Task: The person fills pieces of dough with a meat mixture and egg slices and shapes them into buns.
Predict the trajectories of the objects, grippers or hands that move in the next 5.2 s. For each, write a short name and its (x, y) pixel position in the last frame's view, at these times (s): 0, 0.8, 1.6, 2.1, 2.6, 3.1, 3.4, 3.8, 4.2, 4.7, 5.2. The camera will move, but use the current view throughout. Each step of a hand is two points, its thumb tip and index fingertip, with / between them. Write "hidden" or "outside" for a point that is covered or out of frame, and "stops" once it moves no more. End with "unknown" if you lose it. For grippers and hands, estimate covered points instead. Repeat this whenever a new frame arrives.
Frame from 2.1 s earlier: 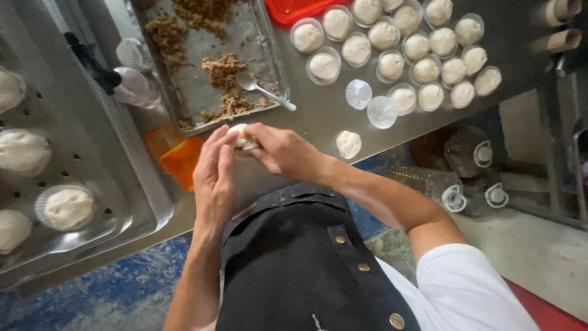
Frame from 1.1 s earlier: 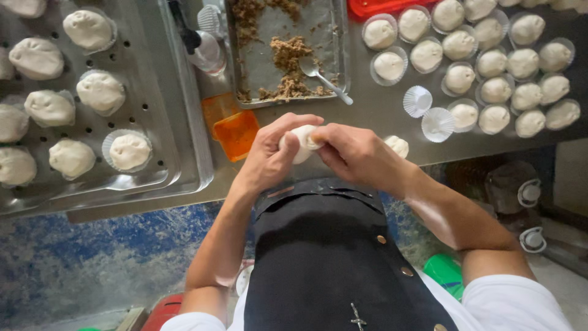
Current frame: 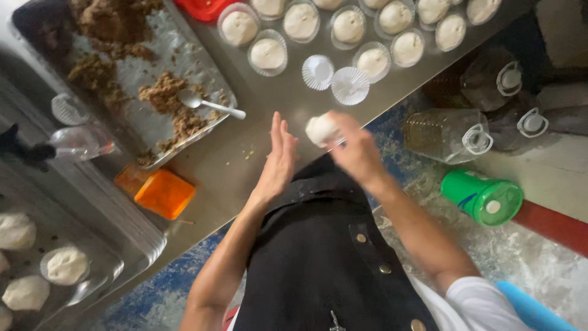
white dough bun: (322, 130) (379, 104) (398, 101) stops
white dough bun: (329, 138) (329, 138) (302, 158) (191, 255) (208, 216) (216, 194) (212, 175) (207, 171) (178, 135) (179, 130) (187, 132)
metal spoon: (210, 105) (210, 105) (210, 105) (210, 105) (210, 105) (164, 96) (175, 125) (197, 132) (178, 133) (193, 123) (185, 128)
stack of white paper liners: (350, 86) (305, 102) (302, 111) stops
white paper liner: hidden (379, 108) (399, 104) stops
left hand: (286, 138)/(276, 118) (272, 100)/(286, 97) (221, 198)/(229, 165) (121, 236)/(144, 166) (210, 223)/(216, 197) (207, 194)/(211, 185) (198, 177)/(203, 168) (198, 174)/(197, 163) (157, 140)/(162, 127) (179, 129)/(168, 120) (173, 132)/(173, 122)
right hand: (326, 141)/(328, 115) (375, 115)/(402, 90) (314, 156)/(308, 143) (150, 272)/(125, 213) (207, 205)/(204, 198) (203, 101)/(199, 94) (204, 119)/(198, 119) (219, 123)/(211, 123) (206, 143)/(184, 131) (222, 138)/(204, 122) (212, 142)/(197, 129)

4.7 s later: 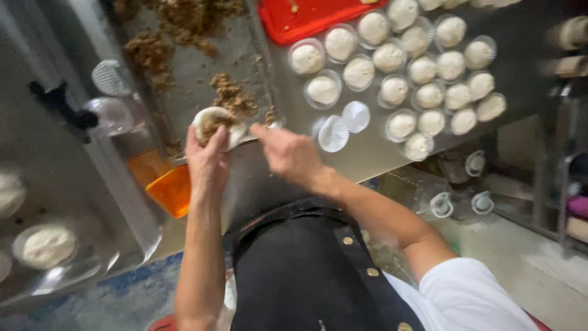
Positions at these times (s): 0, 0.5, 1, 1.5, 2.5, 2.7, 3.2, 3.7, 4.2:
white dough bun: (219, 127) (223, 130) (221, 132) (224, 125) (227, 159) (243, 173) (250, 178) (263, 169) (268, 169)
metal spoon: (246, 126) (239, 130) (250, 122) (254, 104) (264, 113) stops
boiled egg piece: hidden hidden hidden hidden (300, 101) (279, 168) (284, 161) stops
left hand: (223, 127)/(212, 115) (213, 128)/(214, 118) (211, 132)/(211, 119) (206, 125)/(212, 112) (211, 156)/(219, 144) (232, 169)/(239, 162) (239, 174)/(247, 168) (256, 166)/(263, 159) (263, 166)/(269, 160)
right hand: (270, 147)/(257, 128) (263, 149)/(252, 133) (267, 140)/(258, 126) (269, 117)/(263, 107) (307, 106)/(303, 91) (275, 176)/(277, 160) (283, 164)/(280, 149) (290, 168)/(287, 155) (291, 165)/(289, 156)

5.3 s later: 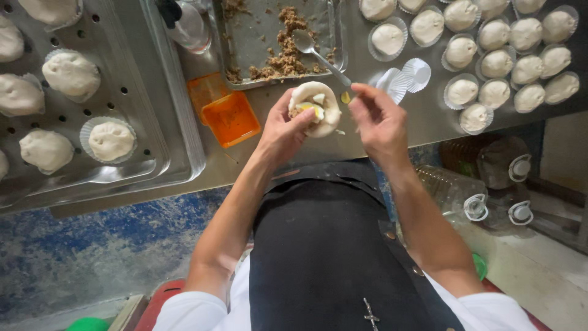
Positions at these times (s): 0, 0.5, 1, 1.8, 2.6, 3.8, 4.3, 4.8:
white dough bun: (314, 109) (327, 116) (329, 122) (329, 109) (325, 101) (312, 112) (325, 114) (330, 125)
boiled egg piece: (311, 109) (322, 116) hidden hidden hidden hidden hidden hidden
left hand: (311, 113)/(313, 92) (324, 120)/(326, 96) (334, 125)/(337, 103) (322, 115)/(324, 86) (320, 126)/(312, 68) (281, 101)/(316, 69) (304, 107)/(317, 74) (295, 92)/(329, 114)
right hand: (348, 109)/(347, 94) (342, 119)/(342, 102) (344, 122)/(342, 111) (331, 124)/(336, 110) (329, 120)/(333, 102) (335, 114)/(337, 102) (328, 119)/(332, 106) (327, 140)/(330, 106)

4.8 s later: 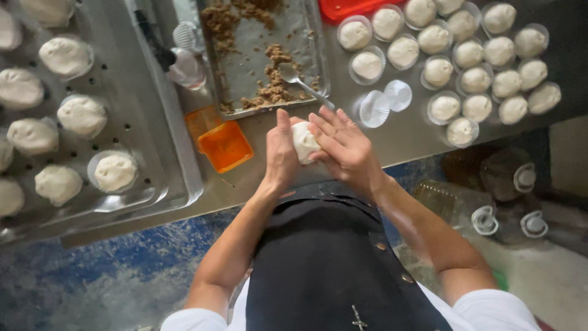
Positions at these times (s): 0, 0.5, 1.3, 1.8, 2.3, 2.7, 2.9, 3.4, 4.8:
white dough bun: (305, 142) (333, 151) (348, 132) (476, 129) (475, 133) stops
white dough bun: hidden hidden hidden hidden outside outside outside (561, 22) (243, 179)
small dough scrap: hidden hidden hidden hidden outside outside outside (442, 57) (370, 132)
stack of white paper liners: (373, 109) (373, 109) (354, 116) (348, 116) stops
left hand: (279, 114)/(313, 131) (318, 132)/(307, 112) (319, 108)/(333, 113) (429, 206)/(440, 169) (445, 146)/(446, 127) (493, 49)/(493, 40) outside (439, 61)/(448, 43) (245, 190)/(257, 175)
right hand: (311, 155)/(311, 124) (332, 161)/(337, 136) (350, 138)/(350, 123) (466, 129)/(494, 128) (499, 48)/(527, 33) outside outside outside/(584, 12) (260, 126)/(256, 122)

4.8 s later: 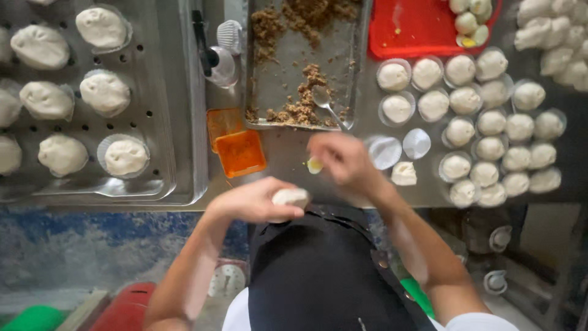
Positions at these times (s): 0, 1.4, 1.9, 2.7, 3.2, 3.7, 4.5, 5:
white dough bun: (290, 199) (295, 103) (289, 97) (301, 129) (304, 162) (299, 169) (312, 173) (313, 170)
metal spoon: (330, 109) (318, 111) (343, 116) (348, 106) (348, 121) stops
boiled egg slice with round yolk: (314, 165) (314, 165) (314, 165) (314, 165) (314, 165) (314, 165) (320, 177) (317, 172)
egg yolk bit: (352, 145) (352, 145) (352, 145) (352, 145) (350, 152) (302, 168) hidden hidden
left hand: (296, 212)/(304, 197) (278, 96)/(293, 88) (279, 96)/(283, 80) (289, 124)/(296, 109) (297, 157)/(305, 146) (298, 164)/(302, 154) (311, 169)/(314, 153) (318, 172)/(315, 151)
right hand: (322, 154)/(318, 148) (331, 129)/(320, 112) (359, 128)/(349, 122) (363, 113)/(361, 105) (347, 151)/(352, 147) (345, 153)/(352, 155) (319, 183)/(324, 174) (327, 194)/(325, 172)

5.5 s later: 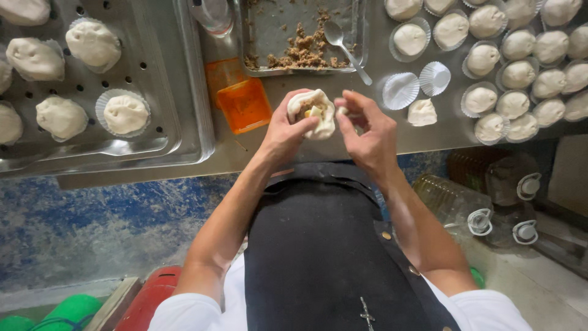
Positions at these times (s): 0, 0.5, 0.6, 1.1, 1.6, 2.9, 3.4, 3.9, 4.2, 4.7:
white dough bun: (311, 113) (315, 105) (317, 103) (327, 118) (328, 121) (321, 111) (319, 104) (301, 121) (308, 125) (314, 130)
left hand: (317, 120)/(312, 92) (320, 117)/(312, 83) (324, 117)/(316, 84) (332, 120)/(339, 99) (332, 128)/(338, 103) (312, 125)/(315, 82) (311, 114)/(312, 88) (316, 147)/(294, 96) (307, 141)/(314, 105) (299, 123)/(328, 96)
right hand: (340, 115)/(346, 90) (335, 129)/(338, 109) (338, 120)/(342, 112) (342, 121)/(349, 114) (340, 122)/(338, 111) (322, 129)/(319, 110) (317, 122)/(317, 111) (321, 127)/(321, 114) (326, 132)/(324, 118) (325, 137)/(330, 114)

